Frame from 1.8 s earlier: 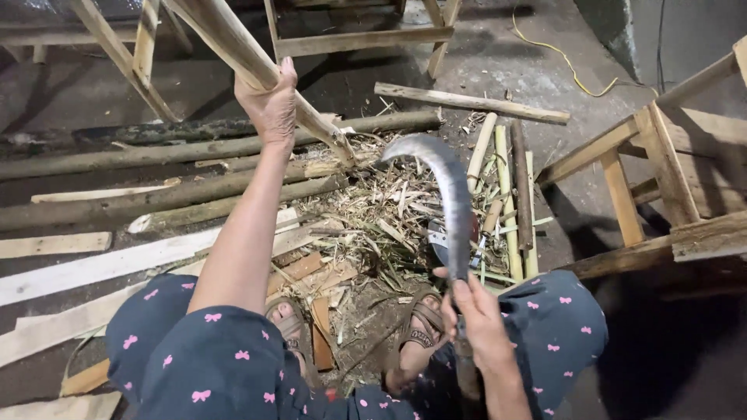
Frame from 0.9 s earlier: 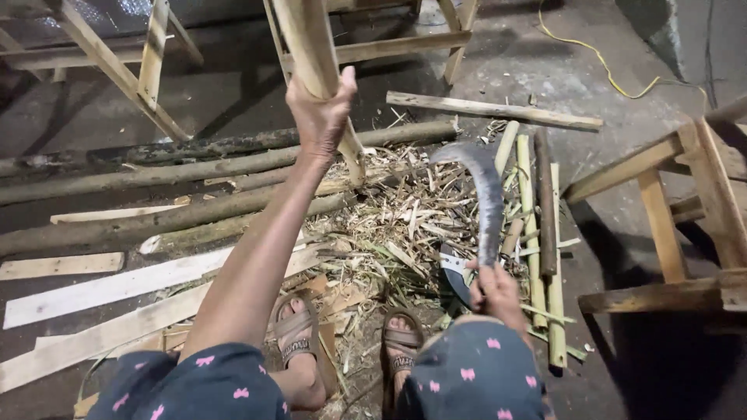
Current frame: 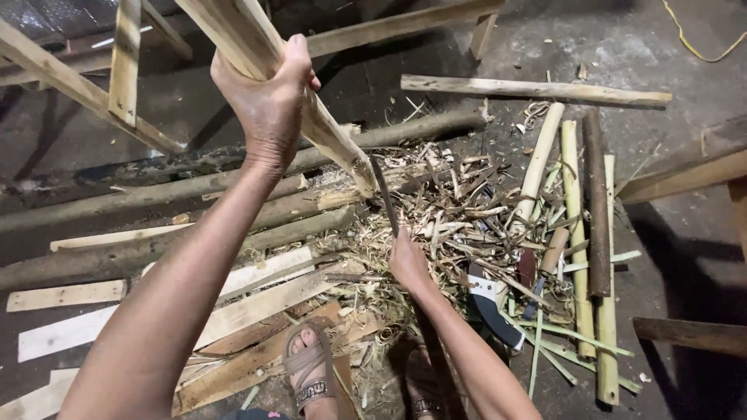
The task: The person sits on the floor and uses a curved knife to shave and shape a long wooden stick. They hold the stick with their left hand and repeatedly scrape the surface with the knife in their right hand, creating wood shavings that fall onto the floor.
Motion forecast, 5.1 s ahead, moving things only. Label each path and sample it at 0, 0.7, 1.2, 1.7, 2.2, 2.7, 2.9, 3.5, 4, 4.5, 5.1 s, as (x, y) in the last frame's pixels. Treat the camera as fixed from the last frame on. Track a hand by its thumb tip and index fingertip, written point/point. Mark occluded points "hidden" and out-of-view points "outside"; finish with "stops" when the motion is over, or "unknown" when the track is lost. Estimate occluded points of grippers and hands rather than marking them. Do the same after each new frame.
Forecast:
long peeled wooden stick: (284, 84) (253, 84) (247, 84) (246, 86) (252, 83) (244, 82) (241, 84) (240, 86) (246, 87) (258, 85) (281, 80)
curved sickle knife: (389, 210) (380, 203) (369, 183) (367, 185) (367, 187) (376, 166) (371, 190) (367, 190) (370, 178) (367, 194) (371, 186)
left hand: (302, 44)/(276, 41) (279, 57)/(225, 36) (274, 58)/(226, 44) (275, 66)/(218, 47) (274, 48)/(230, 32) (270, 52)/(215, 34) (270, 57)/(215, 40) (280, 71)/(221, 52) (274, 56)/(214, 34) (292, 67)/(267, 59) (316, 72)/(266, 47)
right hand: (394, 245)/(397, 237) (386, 228)/(382, 231) (378, 217)/(378, 213) (382, 223)/(380, 217) (376, 208)/(373, 225) (389, 200)/(375, 216) (375, 219)/(371, 221) (376, 220)/(374, 224) (391, 202)/(374, 237) (373, 225)/(371, 226) (377, 223)/(372, 218)

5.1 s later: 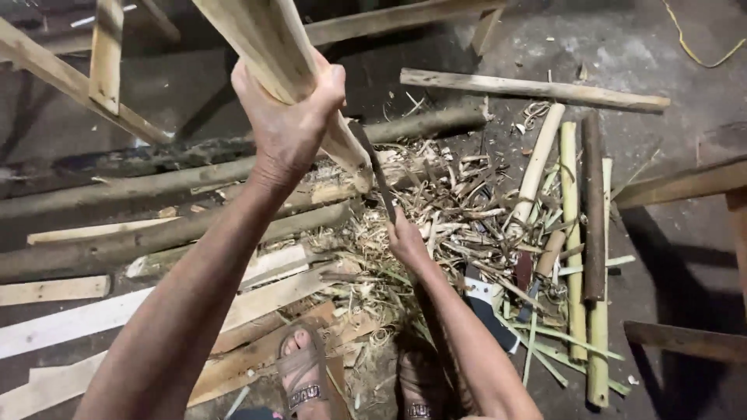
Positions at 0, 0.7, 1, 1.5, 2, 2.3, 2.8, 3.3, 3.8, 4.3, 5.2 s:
long peeled wooden stick: (298, 79) (219, 86) (224, 78) (244, 73) (231, 91) (234, 86) (251, 75) (263, 68) (259, 60) (256, 69) (243, 78)
curved sickle knife: (383, 187) (385, 217) (388, 212) (406, 187) (387, 211) (388, 227) (387, 215) (390, 203) (398, 183) (399, 209) (398, 192)
left hand: (334, 72)/(284, 45) (258, 76)/(205, 44) (258, 58)/(210, 38) (267, 49)/(222, 35) (282, 96)/(265, 80) (281, 89)/(264, 74) (280, 70)/(275, 56) (293, 53)/(266, 36) (286, 45)/(252, 28) (279, 53)/(272, 33) (277, 60)/(268, 49)
right hand: (388, 224)/(383, 219) (406, 279)/(411, 250) (403, 261)/(409, 231) (419, 268)/(427, 236) (406, 271)/(408, 238) (400, 267)/(403, 243) (403, 263)/(405, 238) (405, 254)/(408, 227) (409, 253)/(420, 223) (411, 256)/(416, 225) (417, 265)/(421, 231)

